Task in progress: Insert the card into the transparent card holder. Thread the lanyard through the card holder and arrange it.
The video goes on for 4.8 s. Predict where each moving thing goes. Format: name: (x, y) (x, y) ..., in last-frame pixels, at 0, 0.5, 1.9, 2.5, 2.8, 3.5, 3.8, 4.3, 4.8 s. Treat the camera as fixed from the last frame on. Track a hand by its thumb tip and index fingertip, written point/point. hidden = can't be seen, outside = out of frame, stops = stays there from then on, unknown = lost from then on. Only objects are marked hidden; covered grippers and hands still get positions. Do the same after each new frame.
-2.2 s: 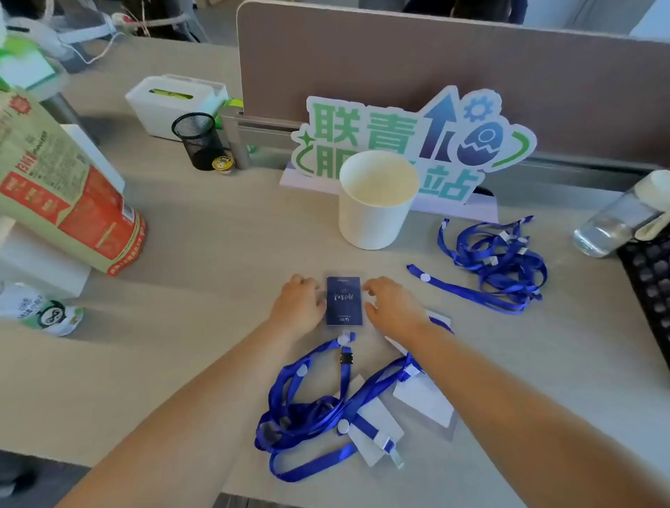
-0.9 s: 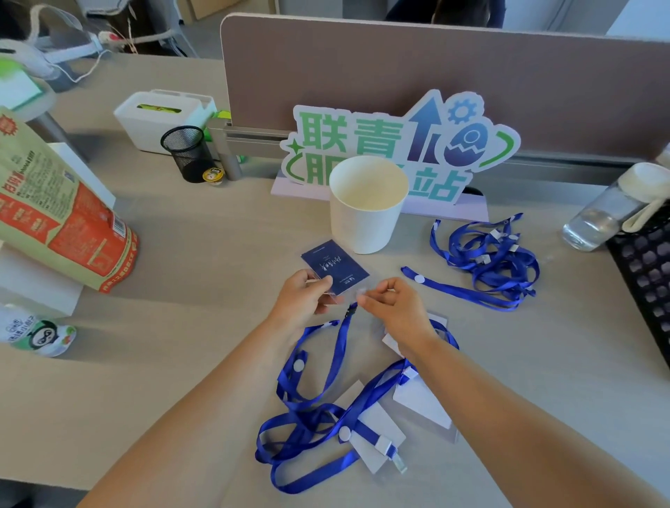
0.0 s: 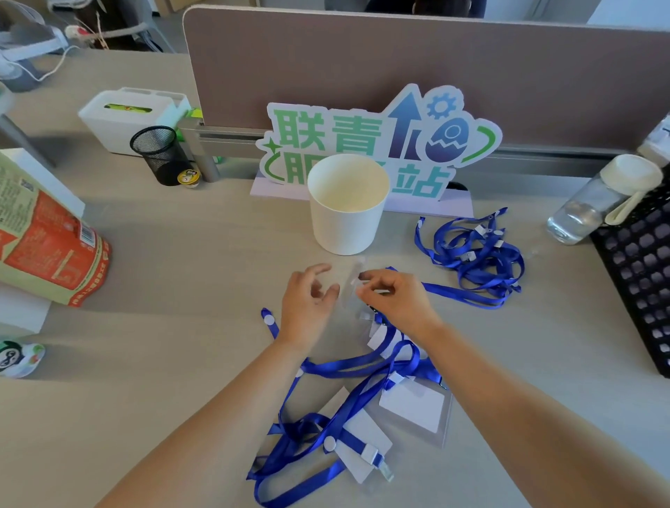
dark blue card in clear holder: (351, 285) (352, 281) (360, 325) (362, 331) (362, 332) (346, 329) (339, 334) (324, 372) (289, 323)
blue lanyard with black buckle: (345, 366) (350, 362) (344, 396) (356, 400) (362, 403) (347, 398) (343, 399) (390, 371) (356, 319)
left hand: (335, 283)/(332, 264) (351, 294)/(358, 278) (356, 336)/(361, 335) (359, 346)/(366, 339) (359, 347)/(366, 345) (351, 343)/(351, 298) (346, 340)/(342, 317) (386, 346)/(386, 328) (324, 285)/(329, 276)
right hand: (358, 290)/(358, 297) (366, 290)/(359, 289) (364, 340)/(358, 329) (365, 341)/(359, 344) (367, 340)/(361, 348) (369, 338)/(361, 348) (371, 330)/(365, 335) (420, 278)/(416, 288) (423, 265)/(414, 269)

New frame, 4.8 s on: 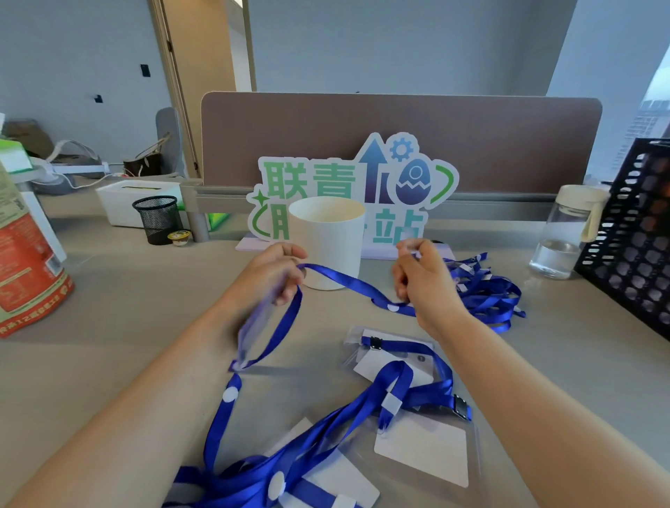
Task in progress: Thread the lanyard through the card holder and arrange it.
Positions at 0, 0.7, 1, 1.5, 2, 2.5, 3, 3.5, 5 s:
dark blue card in clear holder: (254, 325) (238, 297) (247, 312) (264, 286) (271, 292) (333, 306) (348, 336) (343, 292) (421, 348)
blue lanyard with black buckle: (330, 274) (299, 262) (299, 237) (309, 186) hidden hidden hidden hidden hidden
blue lanyard with black buckle: (482, 312) (482, 312) (482, 312) (482, 312) (482, 312) (482, 312) (401, 306) (429, 285) (479, 304)
left hand: (297, 272)/(303, 260) (254, 213)/(258, 250) (257, 233)/(266, 262) (256, 239)/(249, 255) (270, 248)/(261, 258) (351, 277)/(347, 271) (401, 299)/(396, 280) (368, 239)/(359, 255) (472, 299)/(463, 309)
right hand: (402, 247)/(394, 250) (317, 289)/(306, 274) (317, 234)/(313, 230) (322, 187)/(320, 190) (321, 198)/(324, 207) (400, 295)/(400, 290) (410, 309)/(407, 306) (476, 314)/(482, 312) (522, 294)/(527, 293)

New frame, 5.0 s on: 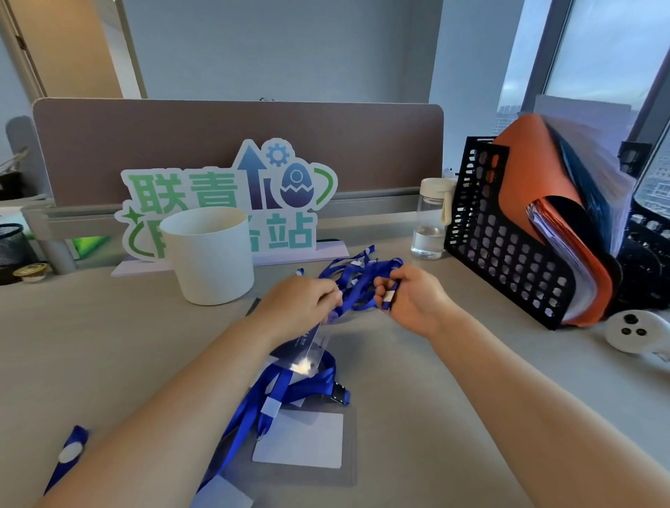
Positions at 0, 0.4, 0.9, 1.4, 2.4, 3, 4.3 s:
dark blue card in clear holder: (301, 346) (309, 373) (304, 364) (285, 344) (275, 333) (291, 311) (289, 323)
blue lanyard with black buckle: (358, 293) (352, 300) (344, 296) (338, 298) (316, 311) stops
left hand: (341, 290)/(338, 301) (360, 319)/(353, 317) (354, 313)/(355, 320) (322, 286)/(323, 297) (302, 280)/(278, 291) (312, 321)/(299, 299) (311, 308)/(298, 297)
right hand: (387, 279)/(388, 277) (369, 291)/(368, 274) (355, 288)/(365, 267) (352, 293)/(353, 283) (326, 290)/(317, 291) (336, 295)/(322, 298) (320, 303)/(321, 298)

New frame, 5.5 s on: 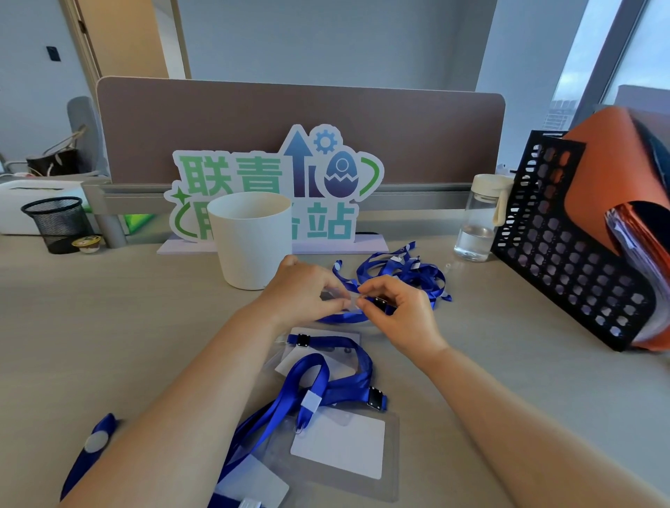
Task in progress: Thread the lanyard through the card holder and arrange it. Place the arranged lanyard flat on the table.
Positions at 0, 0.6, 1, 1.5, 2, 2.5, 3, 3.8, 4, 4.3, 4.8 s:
dark blue card in clear holder: (331, 297) (335, 300) (334, 298) (284, 288) (103, 313) outside outside outside outside hidden hidden
blue lanyard with black buckle: (349, 316) (351, 317) (347, 320) (345, 320) (241, 251) (65, 317) (75, 325) (4, 333) outside outside outside
left hand: (357, 295)/(354, 292) (356, 294)/(354, 295) (358, 297)/(353, 300) (330, 263)/(335, 264) (176, 259)/(167, 265) outside outside outside outside outside outside
right hand: (358, 302)/(357, 289) (362, 301)/(358, 300) (360, 301)/(358, 300) (356, 268)/(355, 262) (249, 263)/(254, 262) (96, 301)/(99, 303) outside outside outside outside outside

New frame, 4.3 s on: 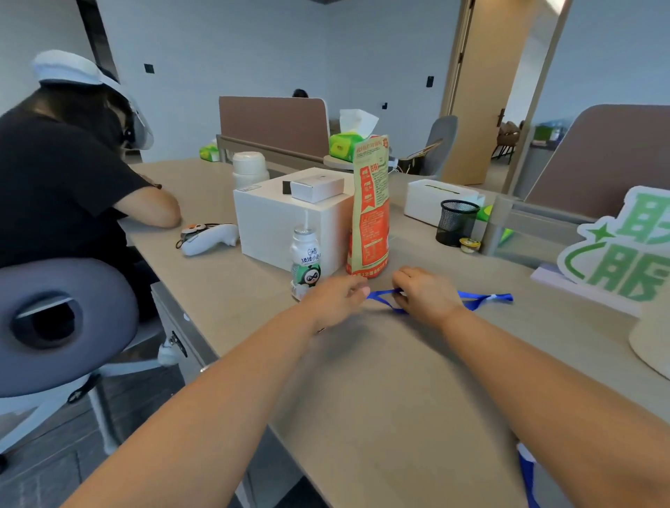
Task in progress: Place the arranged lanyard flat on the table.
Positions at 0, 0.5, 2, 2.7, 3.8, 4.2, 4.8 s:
blue lanyard with black buckle: (385, 296) (393, 298) (384, 294) (388, 289) (398, 280) (397, 280) (359, 304)
left hand: (367, 289)/(366, 280) (365, 303)/(368, 296) (349, 302)/(338, 310) (362, 299)/(368, 297) (379, 286)/(391, 287) (381, 287)/(390, 287) (323, 307)/(328, 309)
right hand: (396, 289)/(401, 285) (402, 306)/(419, 302) (423, 278)/(421, 274) (399, 285)/(403, 274) (408, 267)/(425, 262) (411, 262)/(420, 263) (368, 298)/(365, 300)

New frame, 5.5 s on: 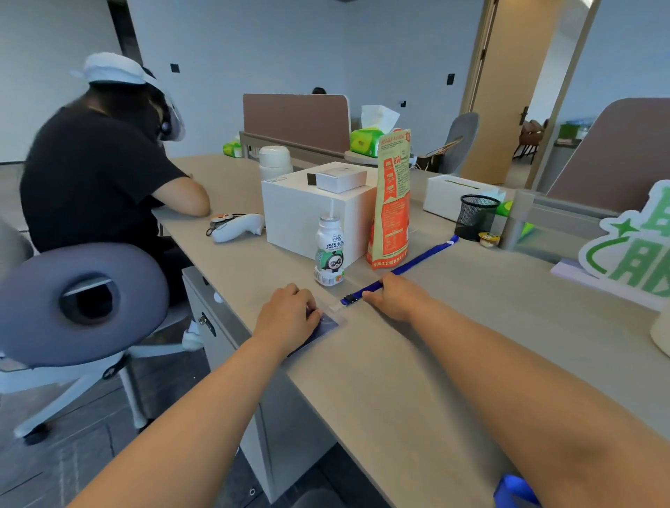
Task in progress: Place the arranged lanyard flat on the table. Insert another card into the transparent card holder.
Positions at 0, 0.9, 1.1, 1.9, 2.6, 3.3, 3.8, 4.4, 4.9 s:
dark blue card in clear holder: (317, 330) (299, 331) (299, 331) hidden hidden hidden hidden hidden hidden
left hand: (318, 306)/(311, 306) (396, 315)/(397, 315) (485, 348)/(486, 347) outside outside outside outside outside outside
right hand: (363, 291)/(381, 282) (461, 310)/(462, 309) (563, 347)/(558, 348) outside outside outside outside outside outside

